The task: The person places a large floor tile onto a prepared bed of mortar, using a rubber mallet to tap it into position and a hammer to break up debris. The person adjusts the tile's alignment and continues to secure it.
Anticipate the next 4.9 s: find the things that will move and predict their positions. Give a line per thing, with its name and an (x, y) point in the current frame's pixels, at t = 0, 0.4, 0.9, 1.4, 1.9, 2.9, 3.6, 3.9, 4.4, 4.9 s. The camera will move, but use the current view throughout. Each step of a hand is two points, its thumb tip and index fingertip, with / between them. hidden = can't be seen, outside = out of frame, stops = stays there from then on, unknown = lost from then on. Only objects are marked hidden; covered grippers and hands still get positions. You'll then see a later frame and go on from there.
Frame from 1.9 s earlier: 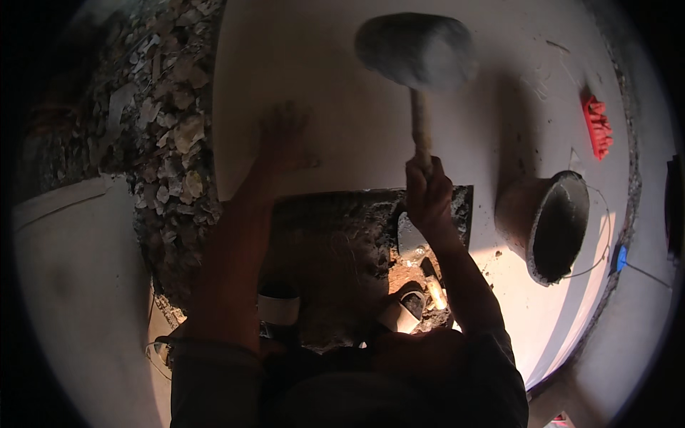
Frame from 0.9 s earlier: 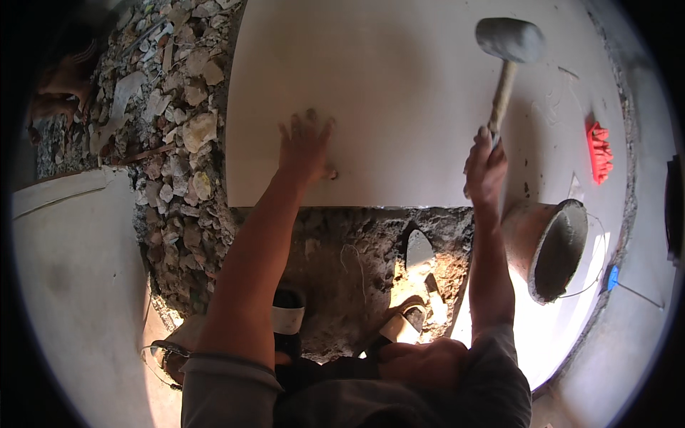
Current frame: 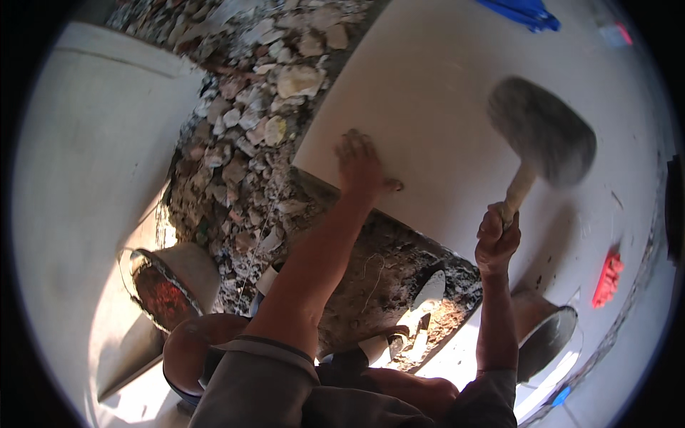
rubber mallet with wooden handle: (530, 163) (475, 114) (423, 99) (458, 93) (434, 73) (508, 185) (492, 70) (477, 66) (487, 138) (526, 192)
left hand: (395, 187)/(361, 137) (399, 188)/(365, 137) (405, 188)/(369, 138) (407, 183)/(376, 134) unknown
right hand: (486, 209)/(486, 207) (472, 164)/(471, 170) (448, 157)/(456, 166) (466, 147)/(458, 152) (444, 144)/(448, 150) (475, 222)/(472, 231) (478, 105)/(479, 124) (468, 96)/(470, 116) (472, 167)/(473, 185) (497, 170)/(492, 184)

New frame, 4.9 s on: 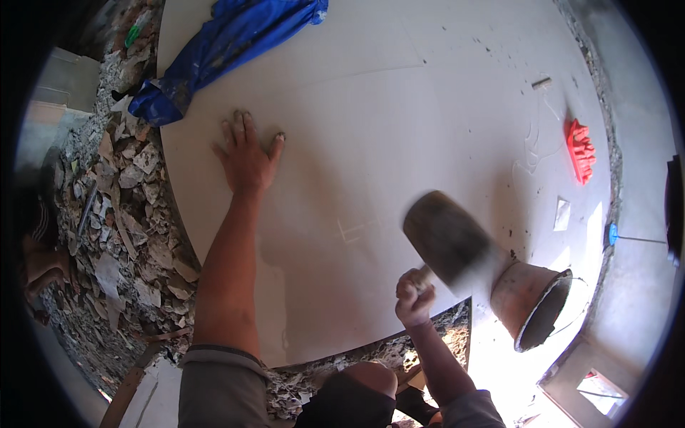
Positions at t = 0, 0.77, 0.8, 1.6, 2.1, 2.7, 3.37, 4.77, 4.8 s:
rubber mallet with wooden handle: (441, 255) (371, 210) (369, 210) (356, 179) (365, 168) (342, 179) (473, 330) (205, 351) (205, 349)
metal trowel with wooden handle: (427, 348) (427, 348) (427, 348) (427, 348) (427, 348) (427, 348) (427, 348) (352, 380) (351, 383)
left hand: (277, 138)/(243, 114) (272, 137)/(236, 116) (272, 136)/(235, 116) (266, 124)/(233, 106) (319, 257)/(281, 235) (322, 250)/(282, 227) (369, 318)/(358, 294) (221, 355)/(217, 354) (224, 353)/(221, 354)
right hand: (398, 272)/(403, 276) (376, 258)/(387, 260) (374, 257)/(386, 260) (366, 237)/(379, 244) (372, 224)/(386, 230) (366, 231)/(382, 236) (494, 353)/(507, 350) (386, 385)/(390, 377) (373, 387)/(377, 378)

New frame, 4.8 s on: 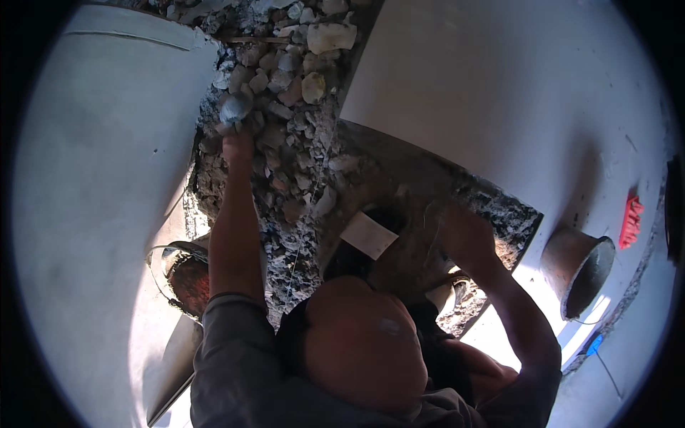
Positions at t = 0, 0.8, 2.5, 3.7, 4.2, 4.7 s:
rubber mallet with wooden handle: (236, 113) (221, 115) (248, 110) (265, 123) (265, 121) (260, 114)
metal trowel with wooden handle: (430, 184) (506, 211) (512, 215) outside outside (355, 99)
left hand: (250, 131)/(244, 133) (234, 133)/(231, 131) (250, 129)/(237, 119) (268, 136)/(247, 116) (266, 132)/(246, 116) (264, 123)/(246, 114)
right hand: (437, 220)/(447, 212) (521, 239)/(527, 232) (519, 263)/(523, 255) outside outside (370, 132)/(385, 111)

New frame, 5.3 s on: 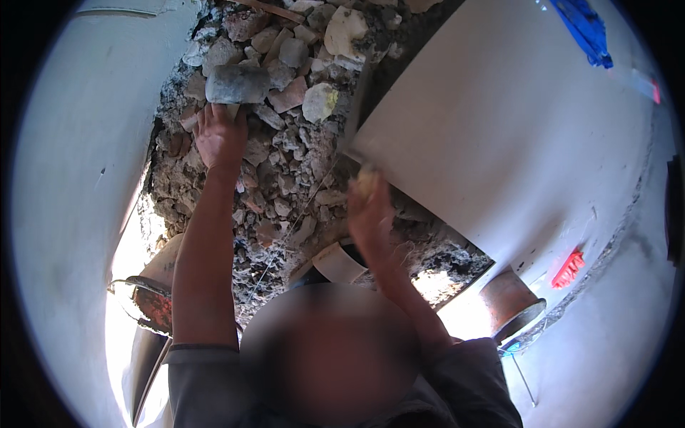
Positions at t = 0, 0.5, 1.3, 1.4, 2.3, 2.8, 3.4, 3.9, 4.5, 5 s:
rubber mallet with wooden handle: (234, 93) (228, 82) (435, 248) (478, 261) (507, 249) (529, 208) (523, 242) (475, 251) (432, 267) (474, 249)
metal trowel with wooden handle: (354, 126) (353, 216) (388, 291) stops
left hand: (244, 106)/(220, 103) (236, 94)/(213, 88) (450, 229)/(431, 227) (485, 247)/(470, 245) (541, 127)/(554, 101) (563, 92)/(567, 65) (541, 189)/(553, 182) (538, 192)/(550, 191) (489, 249)/(504, 247) (543, 126)/(557, 115)
right hand: (352, 185)/(375, 167) (388, 276)/(392, 261) (411, 306)/(429, 287) (415, 304)/(439, 283) (470, 278)/(472, 277) (491, 231)/(489, 234) (485, 250)/(475, 251) (435, 272)/(434, 275) (393, 292)/(398, 290) (433, 275)/(436, 274)

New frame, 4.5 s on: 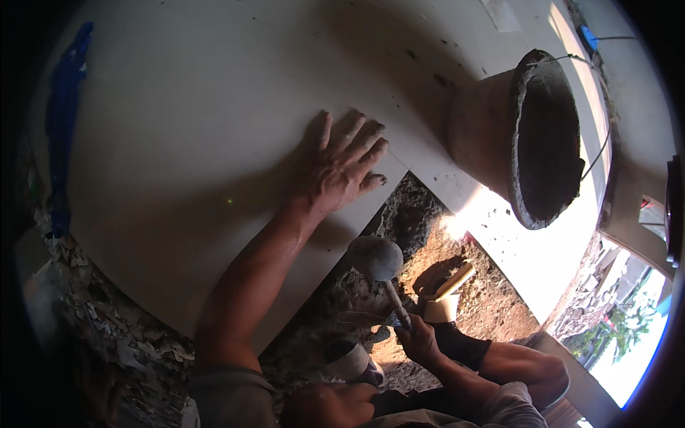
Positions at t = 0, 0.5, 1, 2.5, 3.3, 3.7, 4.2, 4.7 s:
rubber mallet with wooden handle: (385, 278) (363, 234) (181, 53) (166, 101) (184, 156) stops
left hand: (381, 183)/(386, 142) (167, 135)/(144, 119) (143, 141)/(114, 139) (186, 204)/(156, 188) (378, 191)/(371, 150) (378, 183)/(375, 154) (267, 297)/(247, 287) (286, 415)/(263, 409)
right hand: (394, 331)/(402, 317) (387, 294)/(391, 283) (247, 137)/(263, 129) (221, 155)/(243, 146) (434, 275)/(436, 254) (429, 299)/(422, 288) (435, 308)/(431, 301) (427, 300)/(427, 295)

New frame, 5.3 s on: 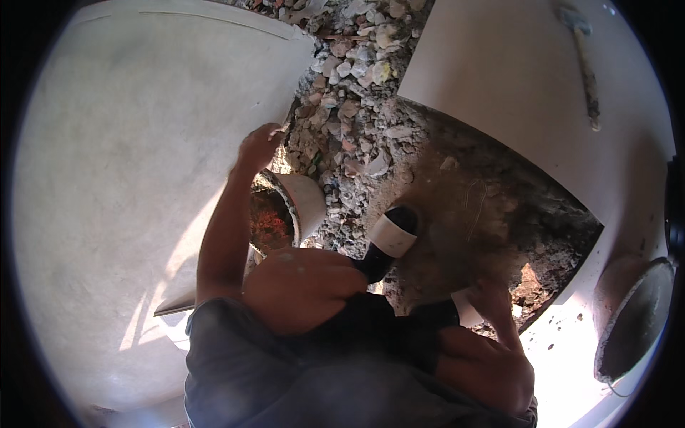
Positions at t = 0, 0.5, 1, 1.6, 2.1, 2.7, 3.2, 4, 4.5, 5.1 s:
metal trowel with wooden handle: hidden (474, 275) (475, 277) hidden hidden hidden hidden hidden (469, 240) (469, 240)
small stone chip: hidden hidden hidden hidden (576, 205) (584, 215) (586, 216) (443, 140) (350, 112) hidden
left hand: (281, 134)/(279, 127) (337, 127)/(334, 122) (350, 119)/(339, 113) (368, 135)/(367, 125) (560, 201)/(576, 203) (576, 213)/(594, 199) (579, 214)/(602, 206) (446, 179)/(463, 161) (353, 115)/(348, 105) (364, 38)/(351, 30)
right hand: (469, 295)/(477, 287) (469, 311)/(481, 303) (471, 306)/(483, 300) (466, 305)/(480, 298) (458, 295)/(463, 296) (460, 296)/(461, 295) (460, 294)/(464, 293) (464, 276)/(474, 265) (501, 241)/(512, 232) (447, 12)/outside

